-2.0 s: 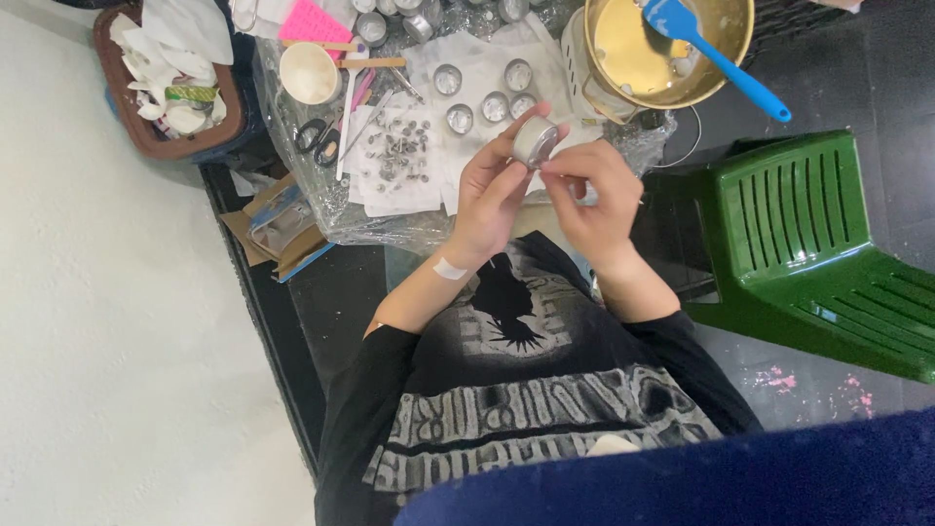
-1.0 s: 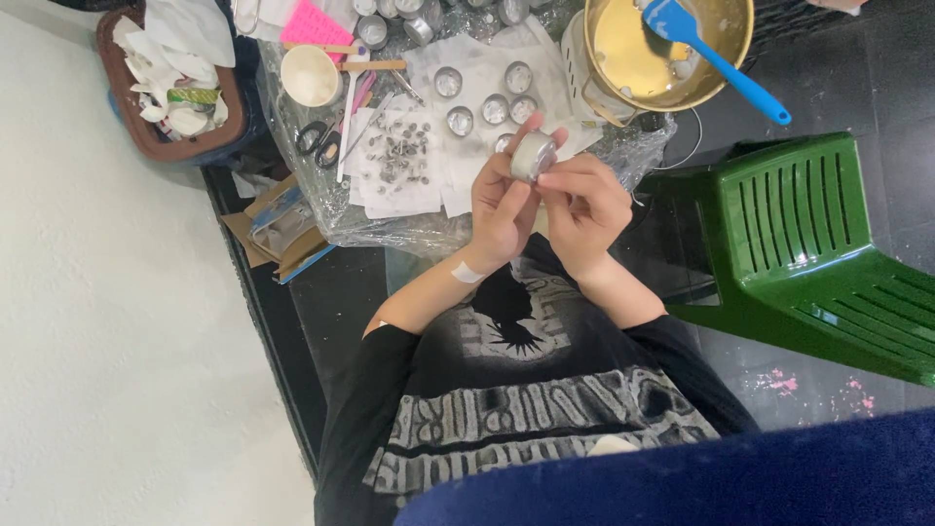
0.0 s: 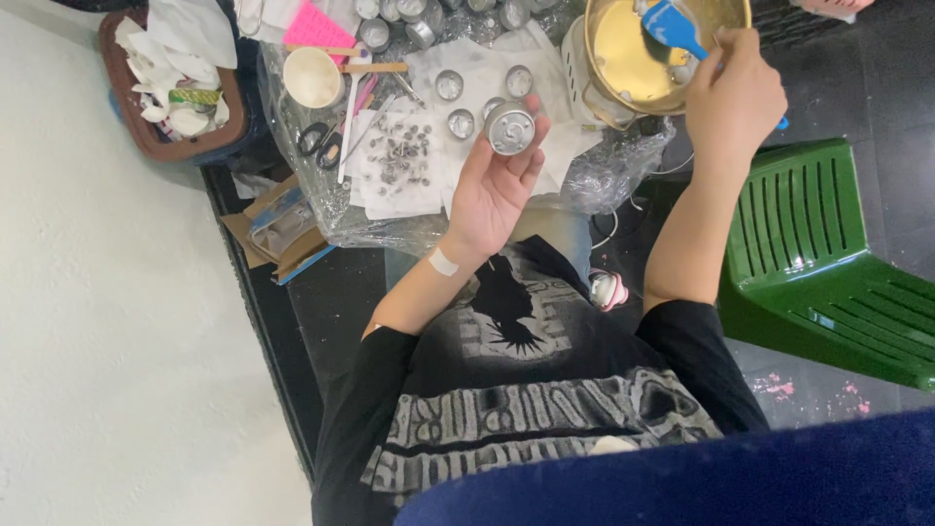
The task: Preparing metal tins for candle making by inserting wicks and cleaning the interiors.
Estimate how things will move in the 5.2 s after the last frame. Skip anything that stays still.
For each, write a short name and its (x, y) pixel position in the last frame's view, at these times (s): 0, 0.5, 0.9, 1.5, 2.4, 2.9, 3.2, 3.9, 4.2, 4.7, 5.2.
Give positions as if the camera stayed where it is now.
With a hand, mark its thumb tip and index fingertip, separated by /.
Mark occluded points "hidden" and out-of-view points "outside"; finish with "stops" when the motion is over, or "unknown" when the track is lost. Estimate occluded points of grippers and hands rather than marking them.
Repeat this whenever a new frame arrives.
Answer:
small round metal tin: (510, 130) (530, 152) (530, 158) (486, 88) (480, 83) stops
small round metal tin: (449, 85) (449, 85) (449, 85) (458, 84) (469, 83) (510, 123) (512, 133) (505, 131) stops
left hand: (483, 136)/(511, 100) (531, 180)/(502, 144) (534, 189)/(503, 158) (501, 119)/(472, 80) (462, 97)/(462, 69) (488, 136)/(512, 100) (502, 154)/(505, 103) (510, 159)/(510, 148) (513, 158)/(514, 141) stops
right hand: (726, 61)/(726, 33) (679, 47)/(672, 50) (682, 62)/(666, 43) (676, 62)/(673, 53) (637, 78)/(628, 63) (550, 140)/(547, 129) (553, 147)/(547, 135) (538, 145)/(535, 136) stops

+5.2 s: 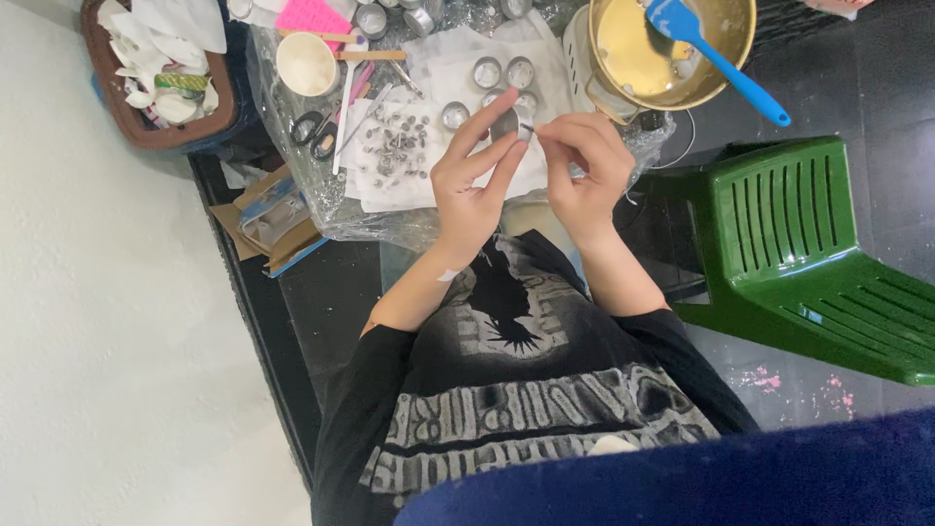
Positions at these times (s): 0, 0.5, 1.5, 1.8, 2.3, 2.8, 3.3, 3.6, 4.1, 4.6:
small round metal tin: (511, 126) (514, 127) (520, 113) (522, 108) (519, 114) (520, 116) (523, 107) stops

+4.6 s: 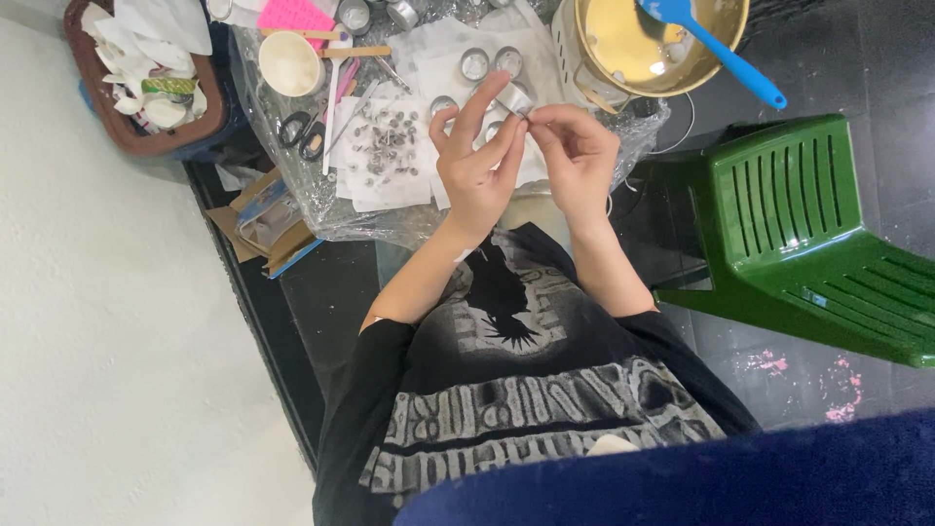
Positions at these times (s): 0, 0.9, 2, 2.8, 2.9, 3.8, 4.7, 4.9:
small round metal tin: (513, 99) (513, 95) (513, 113) (515, 113) (515, 113) (515, 114) (516, 123) (518, 126)
thin metal scraping tool: hidden hidden hidden hidden hidden hidden (695, 37) (676, 52)
left hand: (521, 127)/(522, 120) (517, 123)/(522, 112) (507, 134)/(513, 123) (527, 147)/(527, 132) (528, 145)/(527, 131) (516, 136)/(519, 121) (508, 146)/(510, 143) (507, 147)/(511, 142)
right hand: (537, 127)/(537, 117) (549, 127)/(551, 116) (687, 46)/(684, 26) (539, 134)/(533, 120) (540, 133)/(536, 121) (567, 124)/(574, 110) (685, 49)/(689, 22) (667, 42)/(665, 14)

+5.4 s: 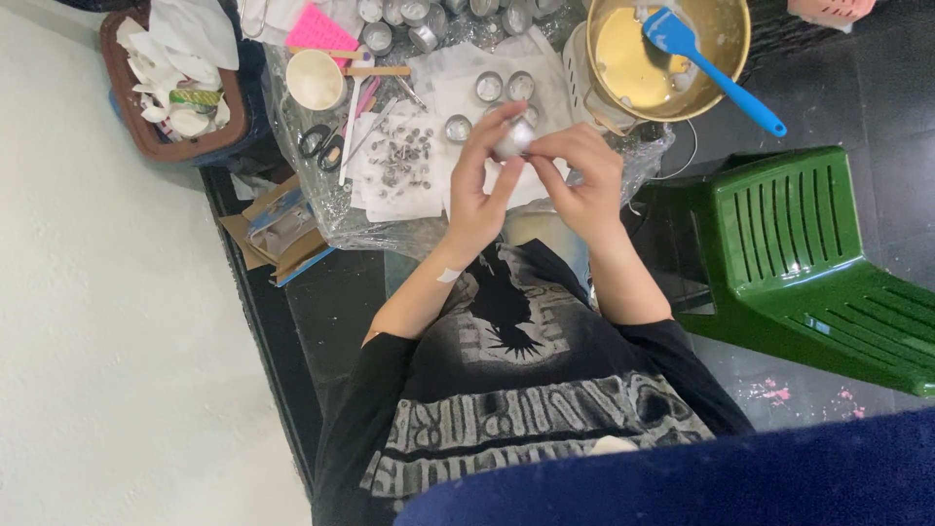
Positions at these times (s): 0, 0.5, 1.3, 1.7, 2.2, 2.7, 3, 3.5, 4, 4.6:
small round metal tin: (513, 137) (519, 140) (519, 132) (531, 138) (532, 146) (525, 139) (523, 134) (524, 138) (522, 143) (529, 155)
thin metal scraping tool: (626, 109) (567, 149) (568, 157) (577, 137) (577, 146) (572, 147) hidden hidden hidden hidden
left hand: (514, 157)/(517, 133) (535, 166)/(529, 142) (541, 157)/(531, 137) (548, 164)/(541, 143) (551, 167)/(541, 148) (550, 159)/(536, 136) (550, 157)/(531, 125) (539, 167)/(527, 126) (516, 162)/(524, 120) (545, 186)/(533, 152)
right hand: (535, 156)/(533, 148) (550, 148)/(552, 135) (547, 151)/(548, 145) (561, 132)/(561, 123) (560, 138)/(561, 131) (557, 141)/(557, 135) (554, 146)/(553, 137) (686, 56)/(697, 60) (677, 69)/(682, 69) (600, 104)/(606, 92)

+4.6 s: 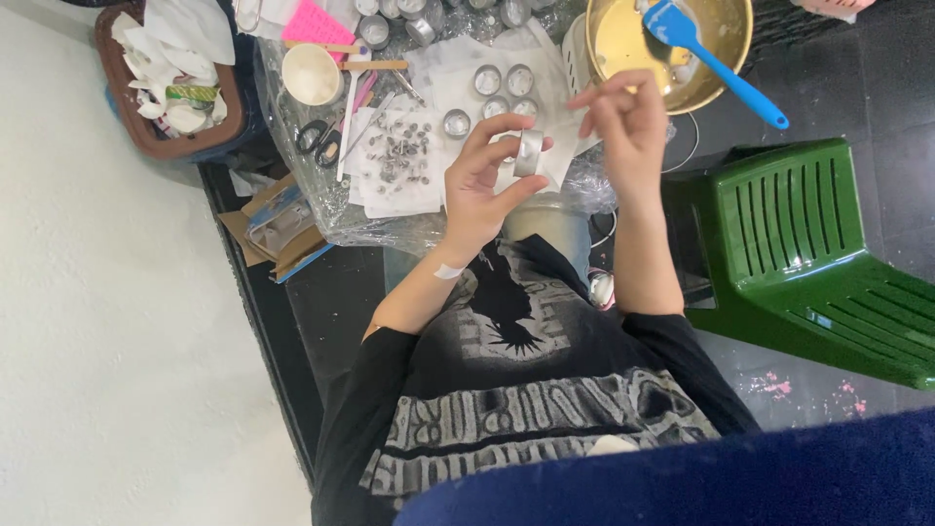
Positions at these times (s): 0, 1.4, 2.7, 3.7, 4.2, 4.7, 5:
left hand: (544, 184)/(532, 149) (545, 185)/(527, 139) (545, 169)/(535, 147) (550, 169)/(540, 151) (550, 167)/(540, 142) (542, 160)/(533, 141) (543, 161)/(535, 139)
right hand: (601, 100)/(607, 87) (542, 163)/(548, 157) (557, 145)/(554, 133) (565, 152)/(565, 145) stops

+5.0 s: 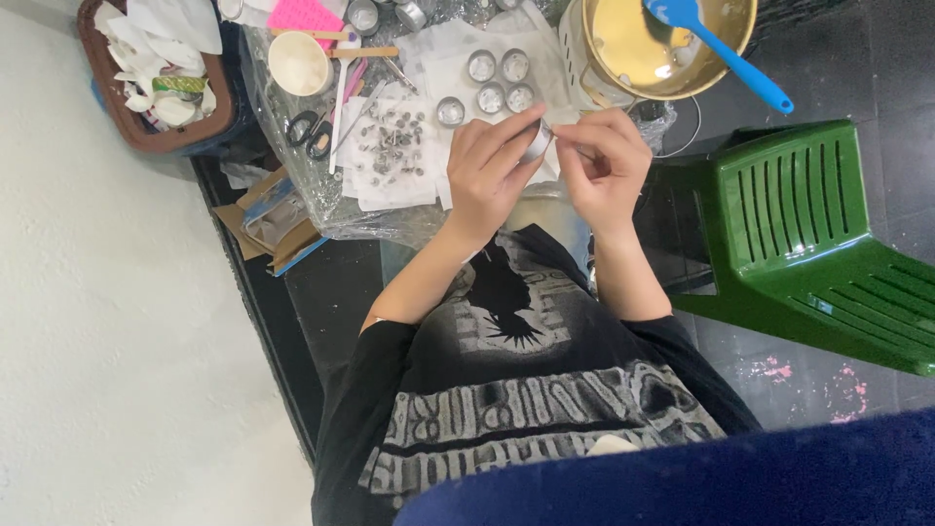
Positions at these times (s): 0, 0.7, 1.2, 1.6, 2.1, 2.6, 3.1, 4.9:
small round metal tin: (533, 142) (528, 131) (509, 124) (503, 131) (444, 138) (462, 89) (462, 102) (331, 226)
left hand: (541, 150)/(532, 127) (537, 146)/(529, 121) (527, 130)/(515, 113) (520, 140)/(506, 122) (458, 140)/(454, 135) (467, 110)/(464, 103) (477, 123)/(464, 108) outside
right hand: (560, 140)/(560, 128) (552, 147)/(554, 135) (654, 58)/(665, 64) (674, 45)/(700, 53) (702, 35)/outside (683, 48)/(672, 26) (552, 93)/(541, 61) unknown

